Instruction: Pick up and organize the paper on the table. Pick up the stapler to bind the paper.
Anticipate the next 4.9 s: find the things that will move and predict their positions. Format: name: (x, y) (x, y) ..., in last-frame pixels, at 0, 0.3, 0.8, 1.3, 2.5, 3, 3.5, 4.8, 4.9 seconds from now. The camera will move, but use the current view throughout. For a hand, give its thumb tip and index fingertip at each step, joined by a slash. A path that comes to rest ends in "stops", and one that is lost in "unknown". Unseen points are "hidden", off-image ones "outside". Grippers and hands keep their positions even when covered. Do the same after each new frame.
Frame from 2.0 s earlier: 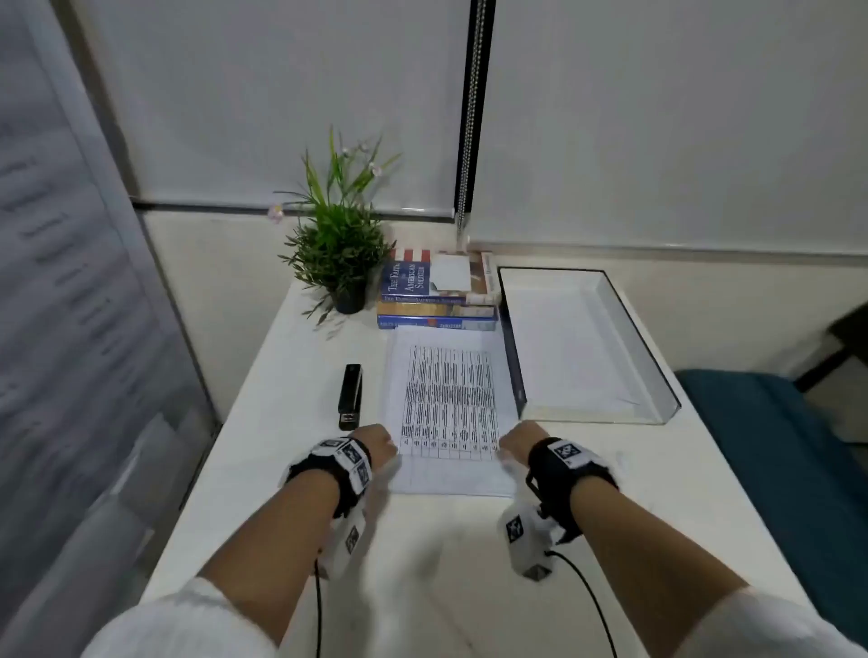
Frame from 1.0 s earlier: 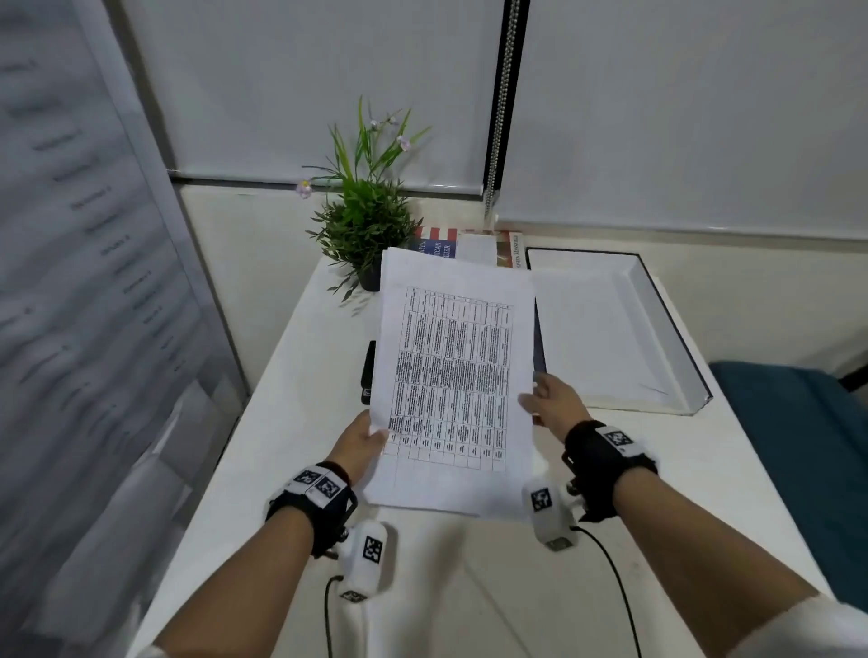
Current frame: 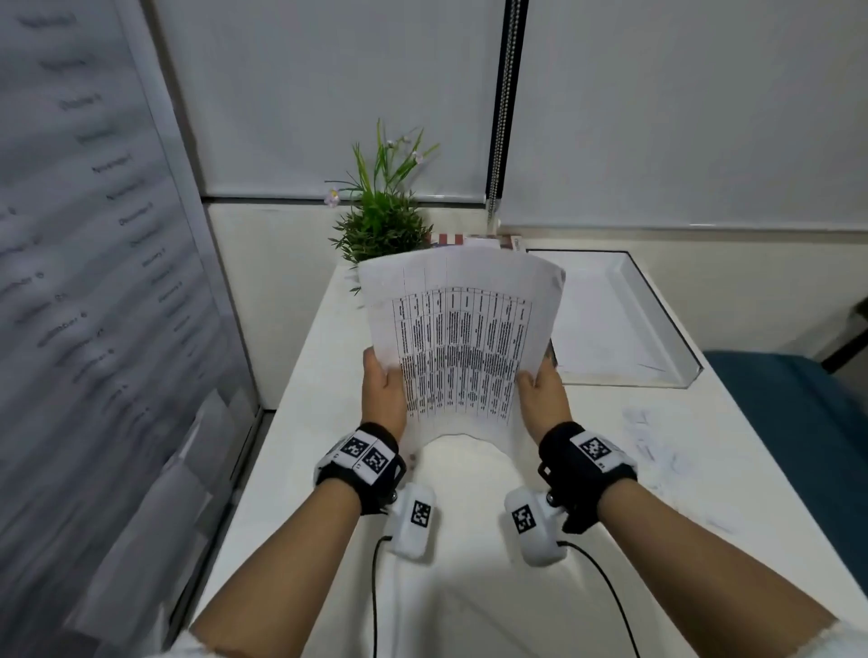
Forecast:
stack of printed paper sheets: (460, 353) (464, 366) (465, 381) (466, 370) (438, 422) (424, 486) (421, 512) (522, 515) (525, 510)
black stapler: (396, 353) (396, 353) (396, 353) (396, 353) (396, 353) (396, 353) (392, 364) (564, 323) (553, 323)
left hand: (391, 364)/(386, 342) (390, 376)/(372, 360) (405, 332)/(410, 326) (350, 384)/(350, 366) (345, 397)/(320, 357) (341, 427)/(348, 427) (339, 469)/(349, 481) (508, 406)/(518, 352) (508, 409)/(522, 356)
right hand: (525, 369)/(522, 345) (520, 383)/(533, 354) (568, 330)/(555, 332) (577, 376)/(568, 365) (511, 335)/(497, 342) (416, 362)/(422, 381) (375, 351)/(405, 327) (549, 301)/(542, 311) (535, 301)/(529, 319)

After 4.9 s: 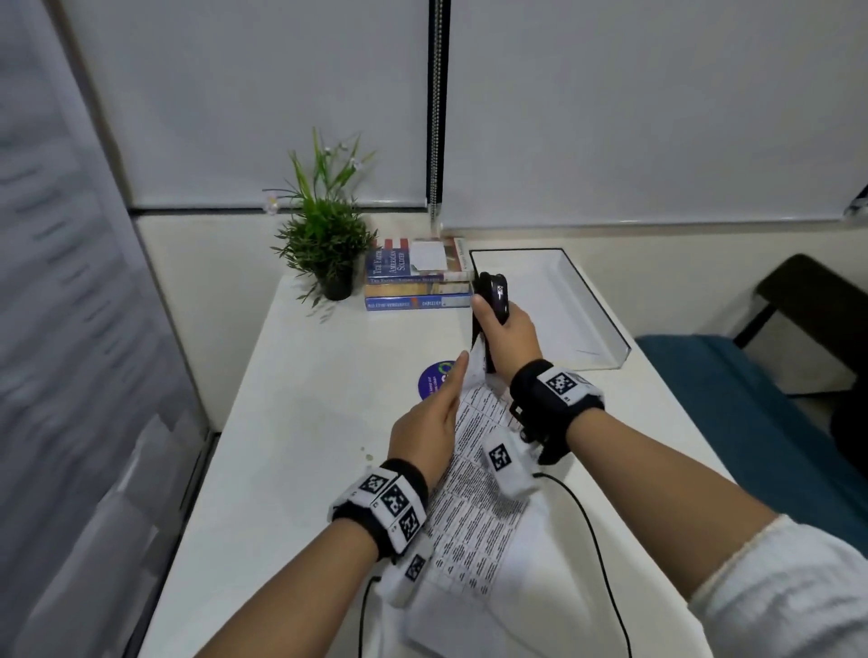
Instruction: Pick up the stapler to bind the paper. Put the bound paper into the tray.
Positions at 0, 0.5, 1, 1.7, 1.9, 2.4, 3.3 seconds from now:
stack of printed paper sheets: (475, 488) (437, 487) (411, 485) (418, 472) (420, 458) (471, 330) (557, 304)
black stapler: (490, 312) (460, 322) (447, 360) (448, 340) stops
left hand: (454, 396)/(463, 345) (410, 399)/(414, 354) (357, 412)/(349, 379) (359, 405)/(348, 373) (363, 389)/(350, 352) (406, 257)/(394, 229) (517, 365)/(515, 357)
right hand: (471, 292)/(468, 311) (445, 327)/(466, 314) (442, 351)/(463, 348) (460, 336)/(468, 321) (485, 369)/(496, 354) (543, 422)/(529, 411) (645, 347)/(638, 331)

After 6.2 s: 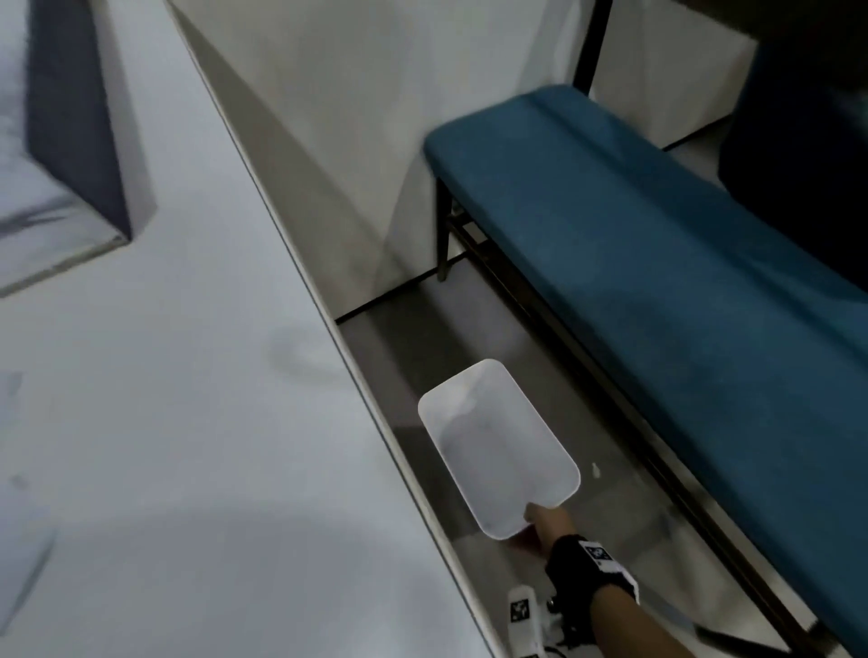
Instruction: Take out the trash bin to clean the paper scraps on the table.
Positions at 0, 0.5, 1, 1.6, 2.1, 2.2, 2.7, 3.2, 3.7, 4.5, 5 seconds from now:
white plastic trash bin: hidden hidden hidden (666, 526) (586, 450) (573, 444) (600, 499) (606, 499) (614, 503) (636, 548) (574, 462)
white paper scraps: outside outside outside outside outside outside outside outside (208, 581) (221, 616) (352, 573)

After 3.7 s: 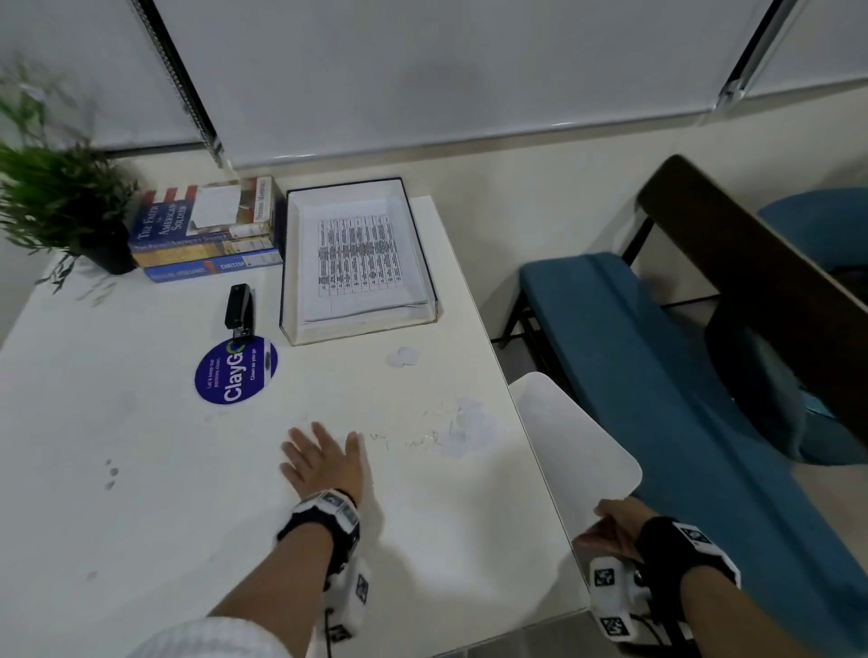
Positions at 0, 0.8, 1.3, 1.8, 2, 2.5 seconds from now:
white plastic trash bin: (574, 448) (577, 464) (565, 435) (561, 430) stops
white paper scraps: (461, 426) (474, 429) (525, 414) (509, 390) (503, 381) (488, 359)
left hand: (350, 435)/(310, 426) (480, 454)/(447, 448) (533, 403)/(494, 382) (448, 350)/(421, 327) (423, 359)/(393, 346) (577, 451)/(527, 411)
right hand: (602, 521)/(597, 519) (607, 538)/(600, 530) (586, 504)/(577, 499) (591, 495)/(581, 488) (588, 489)/(583, 487) (586, 494)/(573, 491)

